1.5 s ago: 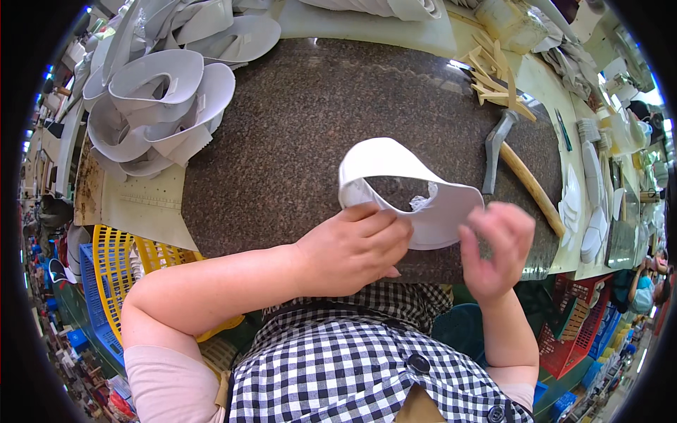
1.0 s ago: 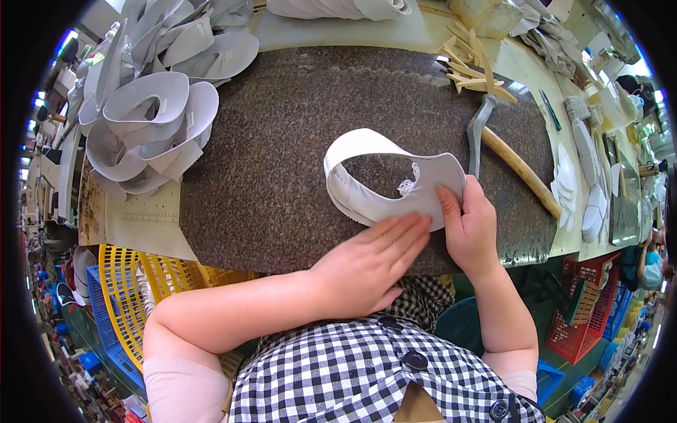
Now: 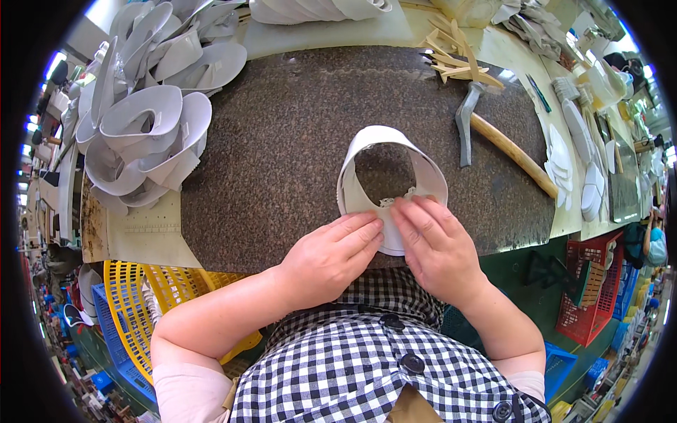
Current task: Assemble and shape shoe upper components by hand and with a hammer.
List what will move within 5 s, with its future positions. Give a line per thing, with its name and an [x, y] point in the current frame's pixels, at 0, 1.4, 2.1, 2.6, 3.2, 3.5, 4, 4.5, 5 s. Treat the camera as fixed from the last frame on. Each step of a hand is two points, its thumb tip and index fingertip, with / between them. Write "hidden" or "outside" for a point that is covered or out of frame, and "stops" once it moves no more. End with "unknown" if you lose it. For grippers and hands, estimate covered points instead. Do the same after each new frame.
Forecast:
white shoe upper with beaded bow: [391, 190] [371, 225] [305, 132] [310, 139] [276, 148] [259, 166] [254, 156] [278, 181] [279, 195]
wooden-handled hammer: [492, 135] [492, 135] [445, 158] [368, 173] [371, 170] [347, 187] [331, 194] [359, 183] [340, 197]
left hand: [361, 263]/[377, 236] [335, 258]/[345, 222] [274, 136]/[277, 154] [276, 153]/[278, 169] [262, 146]/[254, 150] [235, 187]/[236, 184] [240, 150]/[231, 153] [242, 217]/[247, 202] [254, 241]/[254, 237]
right hand: [408, 243]/[401, 207] [381, 185]/[399, 186] [455, 179]/[459, 158] [386, 196]/[401, 185] [378, 210]/[393, 200] [365, 219]/[379, 207] [357, 217]/[368, 204] [388, 215]/[401, 202] [377, 223]/[388, 211]

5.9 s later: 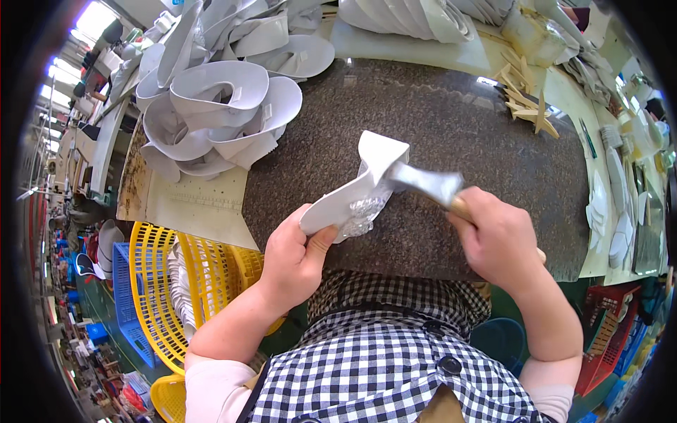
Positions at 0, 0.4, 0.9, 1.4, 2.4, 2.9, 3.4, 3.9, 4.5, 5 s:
white shoe upper with beaded bow: [360, 190] [347, 182] [440, 227] [439, 238] [387, 177] [371, 191] [483, 14] [440, 8] [431, 9] [431, 9]
wooden-handled hammer: [439, 196] [514, 209] stops
white shoe upper with beaded bow: [219, 93] [219, 93] [219, 93] [219, 93] [219, 93] [219, 93] [219, 93] [219, 93] [219, 93] [308, 82]
white shoe upper: [264, 122] [264, 122] [264, 122] [264, 122] [264, 122] [264, 122] [264, 122] [264, 122] [264, 122] [378, 121]
white shoe upper: [172, 132] [172, 132] [172, 132] [172, 132] [172, 132] [172, 132] [172, 132] [172, 132] [172, 132] [200, 67]
left hand: [336, 229]/[337, 224] [325, 222]/[335, 203] [413, 316]/[416, 262] [410, 286]/[415, 243] [348, 198]/[369, 190] [321, 162]/[348, 175] [332, 173]/[363, 167] [369, 189]/[386, 191] [323, 156]/[329, 143] [312, 132]/[328, 120]
right hand: [456, 221]/[467, 213] [513, 226]/[530, 210] [418, 272]/[427, 235] [463, 251]/[465, 236] [401, 254]/[410, 239] [411, 272]/[406, 261] [506, 79]/[506, 72] [445, 54]/[457, 39] [474, 133]/[475, 111] [495, 215]/[494, 204]

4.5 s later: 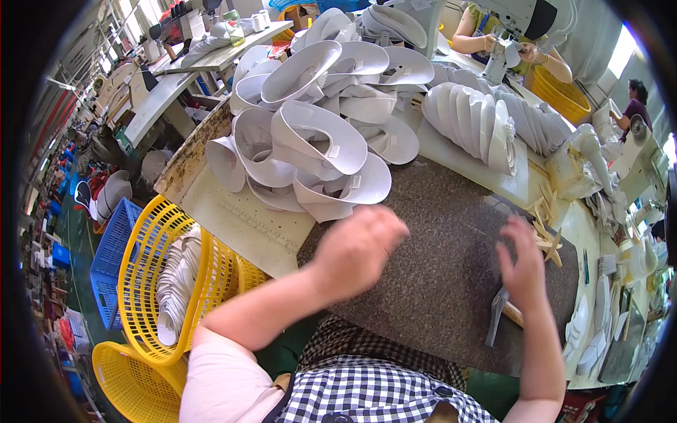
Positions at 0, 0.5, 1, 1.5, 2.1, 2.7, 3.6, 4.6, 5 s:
white shoe upper with beaded bow: [317, 140] [425, 179] [414, 190] [497, 211] [476, 267] [500, 287] [455, 267] [452, 253] [452, 253]
white shoe upper: [349, 188] [444, 225] [454, 184] [460, 146] [408, 168] stops
white shoe upper: [260, 150] [353, 125] [356, 165] [384, 180] [297, 198] stops
white shoe upper: hidden hidden hidden [418, 130] [446, 186] [355, 119] [347, 135] stops
left hand: [394, 234]/[401, 225] [402, 216]/[417, 212] [402, 268]/[406, 270] [355, 198]/[364, 187] [427, 225]/[427, 203] [341, 131]/[342, 119] [427, 258]/[441, 255] [402, 332]/[417, 291] [400, 323]/[420, 292]
right hand: [503, 250]/[510, 233] [498, 316]/[500, 307] [413, 230]/[413, 211] [527, 199]/[508, 191] [474, 293]/[475, 282] [525, 303]/[522, 289] [417, 320]/[425, 289] [574, 335]/[579, 328] [577, 327]/[581, 322]

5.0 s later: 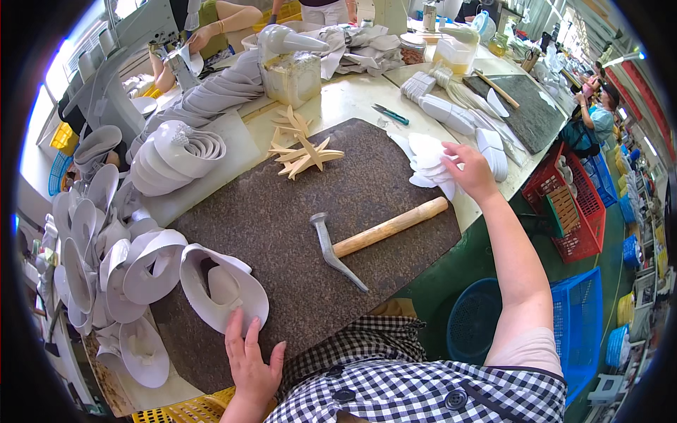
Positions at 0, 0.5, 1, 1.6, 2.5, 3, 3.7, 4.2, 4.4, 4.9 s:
white shoe upper with beaded bow: [223, 289] [223, 289] [223, 289] [223, 289] [223, 289] [228, 286] [226, 286] [227, 284] [228, 285] [238, 276]
stack of white crescent pieces: [431, 163] [400, 157] [386, 157] [385, 166] [392, 157] stops
white crescent reinforcement piece: hidden hidden [394, 142] [413, 146] [250, 311] [258, 308] [255, 309] [250, 309] [252, 308] [262, 303]
left hand: [279, 347]/[256, 320] [291, 326]/[291, 299] [398, 208]/[392, 176] [397, 192]/[382, 168] [267, 339]/[229, 306] [241, 316]/[222, 303] [242, 315]/[218, 296] [283, 345]/[265, 320] [293, 341]/[268, 309] [244, 340]/[219, 325]
right hand: [445, 161]/[444, 152] [416, 148]/[422, 151] [414, 140]/[420, 146] [454, 127]/[446, 138] [267, 286]/[264, 271] [268, 292]/[267, 285] [265, 294]/[261, 284] [265, 294]/[261, 286] [270, 269]/[264, 261] [269, 279]/[271, 262]

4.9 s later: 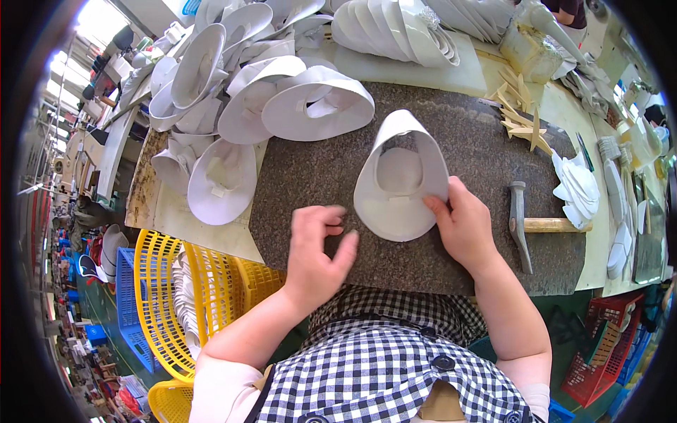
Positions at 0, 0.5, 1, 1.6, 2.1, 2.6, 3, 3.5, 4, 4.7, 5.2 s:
white shoe upper with beaded bow: [401, 177] [388, 228] [428, 209] [386, 224] [405, 217] [445, 219] [451, 206] [450, 201] [446, 204] [451, 221] [450, 224]
white crescent reinforcement piece: [398, 217] [351, 225] hidden hidden hidden hidden hidden hidden hidden hidden hidden
thin tan strip: hidden hidden hidden hidden hidden hidden hidden [534, 128] [552, 138] [422, 246] [427, 246]
left hand: [356, 239]/[342, 207] [349, 225]/[357, 193] [365, 167]/[402, 178] [339, 187]/[334, 165] [382, 289]/[394, 264] [400, 283]/[406, 259] [418, 273]/[424, 251] [419, 264]/[414, 259] [422, 271]/[425, 256] [416, 300]/[425, 277] [421, 303]/[425, 279]
right hand: [425, 201]/[436, 188] [427, 285]/[438, 258] [439, 260]/[418, 247] [425, 279]/[401, 260] [434, 277]/[435, 253] [438, 279]/[439, 261] [439, 276]/[436, 258] [535, 141]/[538, 137] [546, 150]/[551, 155] [439, 253]/[441, 242] [441, 247]/[443, 240]

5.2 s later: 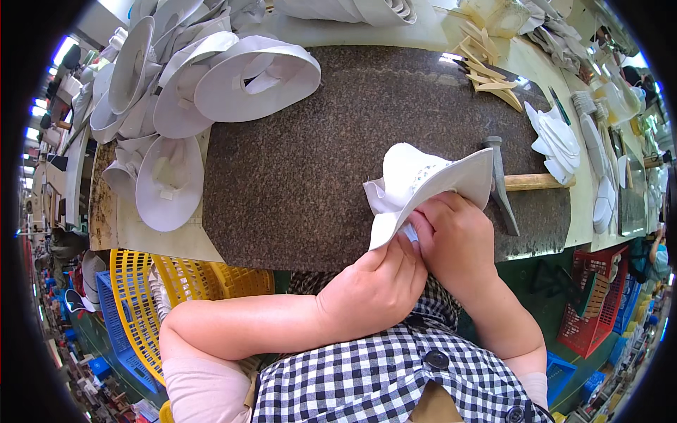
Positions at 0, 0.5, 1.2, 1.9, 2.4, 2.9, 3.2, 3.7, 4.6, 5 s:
white shoe upper with beaded bow: [423, 190] [425, 187] [438, 200] [436, 193] [435, 196] [432, 195] [430, 192] [392, 204] [381, 208] [383, 214]
thin tan strip: [400, 216] [405, 215] hidden hidden [423, 215] hidden hidden hidden hidden hidden
left hand: [402, 280]/[402, 253] [406, 269]/[406, 243] [413, 273]/[411, 252] [427, 268]/[417, 248] [425, 264]/[412, 250] [416, 265]/[413, 229] [411, 263]/[407, 229] [386, 296]/[393, 269] [375, 281]/[376, 251] [367, 281]/[371, 258]
right hand: [415, 215]/[417, 208] [423, 221]/[420, 206] [440, 234]/[437, 214] [439, 228]/[438, 205] [443, 254]/[432, 221] [442, 253]/[434, 215] [439, 253]/[432, 215] [409, 261]/[408, 236] [404, 250]/[392, 225] [412, 263]/[393, 231]

